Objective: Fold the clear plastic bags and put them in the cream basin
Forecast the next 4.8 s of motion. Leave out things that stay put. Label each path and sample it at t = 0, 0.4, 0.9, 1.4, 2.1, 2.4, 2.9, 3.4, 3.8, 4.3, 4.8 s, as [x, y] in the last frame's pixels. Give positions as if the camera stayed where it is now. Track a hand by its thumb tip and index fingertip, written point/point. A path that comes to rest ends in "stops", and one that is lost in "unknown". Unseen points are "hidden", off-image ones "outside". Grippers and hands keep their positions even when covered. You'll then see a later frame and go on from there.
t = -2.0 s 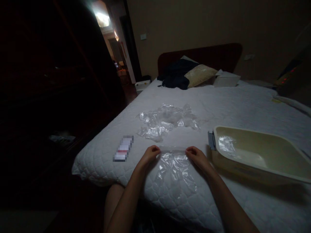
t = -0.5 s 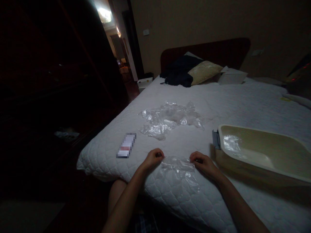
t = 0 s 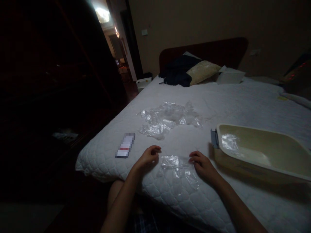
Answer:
clear plastic bag: [178, 172] [180, 172] [177, 172] [178, 170] [177, 167] [178, 166] [177, 164] [177, 164] [177, 166] [178, 171] [176, 171]
left hand: [160, 155]/[160, 149] [168, 158]/[171, 158] [161, 153]/[167, 156] [161, 159]/[160, 161] [167, 158]/[166, 153] [167, 159]/[165, 153] [167, 160]/[165, 152] [165, 157]/[164, 154] [166, 160]/[164, 157] [161, 164]/[165, 163] [159, 171]/[165, 166]
right hand: [196, 164]/[189, 163] [195, 159]/[189, 155] [190, 158]/[187, 157] [195, 159]/[196, 156] [191, 156]/[193, 157] [191, 156]/[193, 155] [191, 157]/[191, 153] [190, 162]/[190, 154] [191, 162]/[191, 159] [196, 172]/[191, 170] [196, 181]/[188, 178]

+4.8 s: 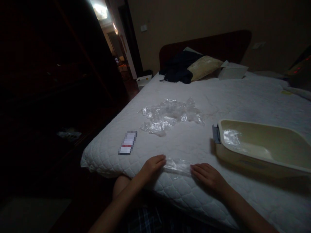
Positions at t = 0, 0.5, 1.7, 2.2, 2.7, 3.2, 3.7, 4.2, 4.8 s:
clear plastic bag: [178, 166] [179, 169] [179, 168] [184, 169] [178, 166] [177, 164] [177, 166] [177, 156] [178, 153]
left hand: [162, 166]/[167, 162] [165, 180]/[172, 171] [173, 161]/[173, 158] [177, 163]/[179, 161] [172, 164]/[173, 163] [169, 168]/[173, 165] [170, 167]/[174, 164] [171, 161]/[172, 165] [173, 160]/[171, 158]
right hand: [198, 175]/[190, 173] [197, 177]/[189, 172] [195, 164]/[192, 161] [187, 176]/[187, 182] [183, 158]/[182, 158] [187, 169]/[182, 164] [186, 170]/[180, 166] [184, 162]/[183, 162] [183, 159]/[185, 160]

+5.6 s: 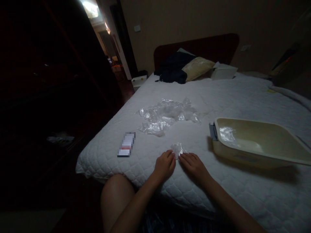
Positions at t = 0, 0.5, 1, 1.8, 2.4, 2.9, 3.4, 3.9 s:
clear plastic bag: [178, 150] [178, 151] [181, 158] [189, 156] [250, 126] [229, 131] [228, 134] [229, 137]
right hand: [185, 163]/[179, 159] [185, 159]/[179, 155] [187, 155]/[185, 151] [196, 153]/[194, 154] [259, 126]/[255, 127] [230, 132]/[233, 131] [231, 131]/[233, 127] [222, 135]/[222, 132]

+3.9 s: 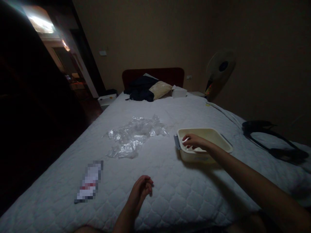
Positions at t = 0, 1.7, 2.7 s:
left hand: [145, 177]/[149, 179] [145, 177]/[150, 180] [119, 170]/[122, 173]
right hand: [183, 144]/[183, 142] [180, 143]/[181, 143] [132, 154]/[129, 151]

